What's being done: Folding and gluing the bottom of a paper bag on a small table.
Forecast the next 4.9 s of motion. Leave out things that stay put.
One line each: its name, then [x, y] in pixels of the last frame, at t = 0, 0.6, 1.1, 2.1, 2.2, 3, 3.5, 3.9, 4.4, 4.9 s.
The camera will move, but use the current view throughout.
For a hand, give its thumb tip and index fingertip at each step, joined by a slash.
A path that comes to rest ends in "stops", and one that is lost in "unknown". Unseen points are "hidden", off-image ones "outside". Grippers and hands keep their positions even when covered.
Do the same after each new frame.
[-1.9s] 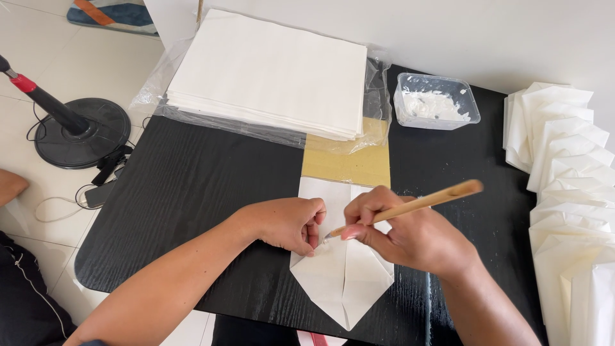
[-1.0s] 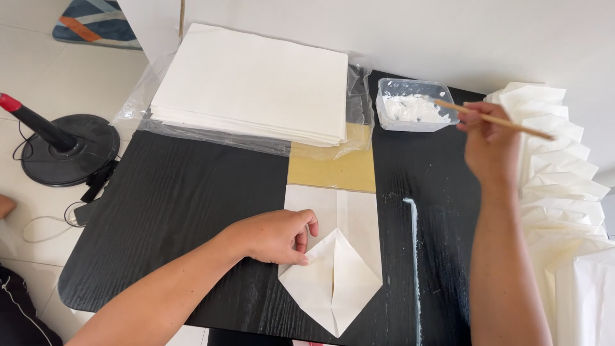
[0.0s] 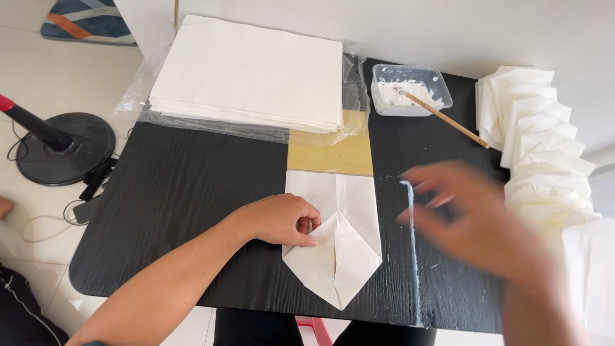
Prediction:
wooden glue brush: [442, 116] [442, 116] [442, 116] [442, 116] [442, 116] [447, 111] [473, 84] [460, 83] [488, 77] [492, 84]
left hand: [314, 245]/[312, 239] [313, 245]/[317, 241] [315, 252]/[329, 258] [336, 262]/[330, 247] [337, 257]/[329, 247] [346, 258]/[360, 242] [314, 289]/[353, 256] [342, 296]/[347, 257] [325, 299]/[328, 277] [331, 305]/[325, 286]
right hand: [422, 209]/[423, 180] [357, 253]/[349, 232] [363, 258]/[339, 257] [342, 264]/[352, 259] [350, 258]/[356, 250] [446, 122]/[447, 102] [464, 81]/[455, 82] [456, 81]/[448, 84] [484, 75]/[471, 80] [489, 81]/[476, 84]

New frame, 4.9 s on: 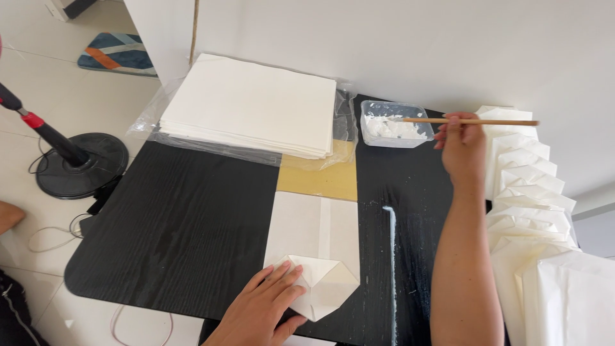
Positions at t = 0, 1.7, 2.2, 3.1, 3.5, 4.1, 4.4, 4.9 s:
wooden glue brush: [461, 121] [444, 123] [445, 122] [504, 108] [454, 259] [429, 330] [433, 341] [438, 336]
right hand: [456, 118]/[446, 120] [434, 118]/[427, 124] [435, 116]/[427, 122] [526, 99]/[504, 110] [446, 258]/[436, 261] [387, 326]/[384, 330] [392, 338]/[388, 342] [423, 336]/[421, 334]

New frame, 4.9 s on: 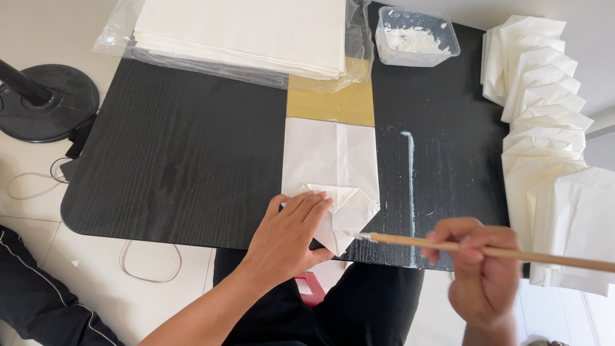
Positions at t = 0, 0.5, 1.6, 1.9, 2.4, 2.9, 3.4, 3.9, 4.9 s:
wooden glue brush: [480, 250] [483, 260] [436, 202] [461, 202] [453, 205] [457, 186] [420, 194] [443, 193] [477, 251]
left hand: [330, 254]/[330, 203] [330, 256]/[330, 203] [330, 253]/[325, 196] [330, 255]/[326, 197] [331, 254]/[326, 198] [330, 255]/[326, 197] [327, 257]/[320, 193] [329, 254]/[329, 200] [328, 262]/[327, 201]
right hand: [464, 251]/[461, 250] [434, 261]/[429, 264] [421, 203]/[420, 206] [450, 206]/[447, 203] [416, 212]/[416, 211] [422, 195]/[420, 192] [406, 197]/[402, 205] [432, 196]/[428, 201] [453, 254]/[439, 257]

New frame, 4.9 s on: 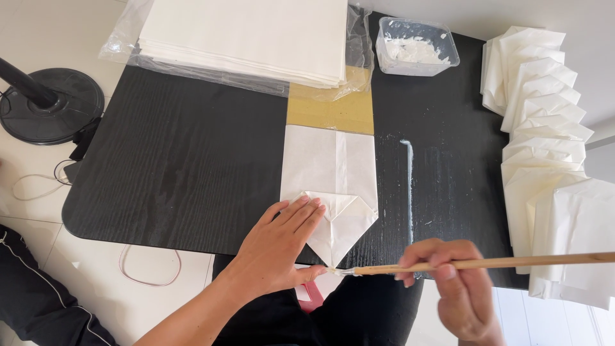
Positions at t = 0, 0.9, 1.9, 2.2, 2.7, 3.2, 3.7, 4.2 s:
wooden glue brush: [471, 263] [466, 291] [449, 303] [460, 302] [469, 302] [436, 292] [446, 291] [438, 302]
left hand: [324, 270]/[323, 208] [315, 269]/[322, 212] [307, 270]/[314, 215] [307, 272]/[313, 214] [306, 269]/[310, 213] [310, 268]/[311, 210] [304, 266]/[311, 213] [304, 266]/[310, 213]
right hand: [447, 266]/[433, 268] [446, 285]/[433, 280] [419, 298]/[408, 298] [431, 293]/[420, 295] [438, 297]/[426, 300] [408, 287]/[396, 287] [414, 293]/[413, 279] [404, 305]/[401, 292]

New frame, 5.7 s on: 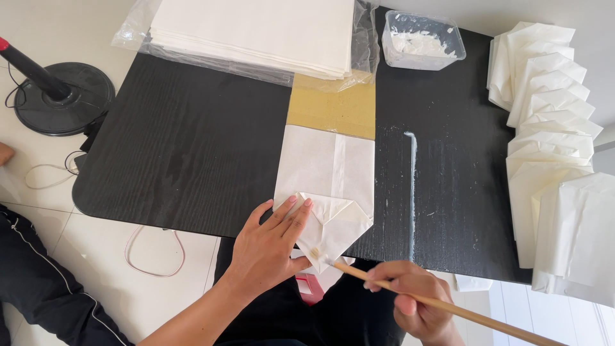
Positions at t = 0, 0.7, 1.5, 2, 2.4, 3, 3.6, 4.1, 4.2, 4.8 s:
wooden glue brush: [430, 302] [429, 311] [441, 303] [453, 310] [419, 298] [430, 303] [453, 310] [469, 291] [468, 298] [434, 312]
right hand: [405, 299]/[398, 286] [424, 321]/[408, 302] [441, 312]/[426, 296] [429, 310]/[417, 298] [408, 305]/[402, 288] [417, 305]/[410, 290] [436, 310]/[426, 296] [433, 282]/[441, 276] [429, 291]/[431, 283] [416, 303]/[421, 300]

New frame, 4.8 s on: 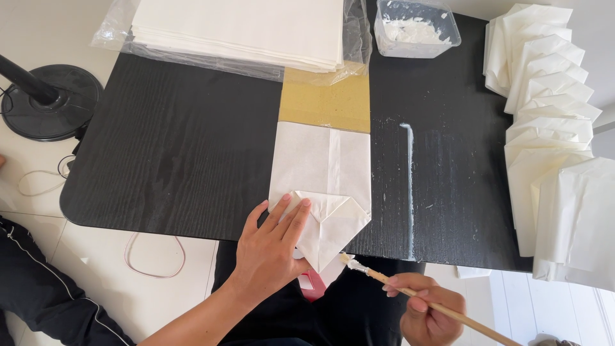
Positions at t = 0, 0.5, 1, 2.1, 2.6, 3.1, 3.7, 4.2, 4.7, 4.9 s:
wooden glue brush: [436, 307] [438, 311] [438, 306] [436, 302] [430, 309] [428, 308] [416, 305] [424, 309] [432, 289] [435, 307]
left hand: [320, 248]/[306, 207] [319, 252]/[306, 209] [312, 248]/[305, 209] [316, 247]/[307, 210] [315, 247]/[307, 208] [313, 246]/[307, 209] [321, 251]/[308, 208] [319, 247]/[307, 208] [304, 250]/[302, 207] [309, 247]/[301, 208]
right hand: [419, 299]/[423, 296] [417, 302]/[421, 298] [418, 298]/[421, 294] [413, 295]/[414, 288] [405, 303]/[410, 298] [404, 305]/[408, 298] [400, 304]/[403, 297] [401, 309]/[403, 301] [363, 283]/[367, 277] [379, 304]/[381, 305]

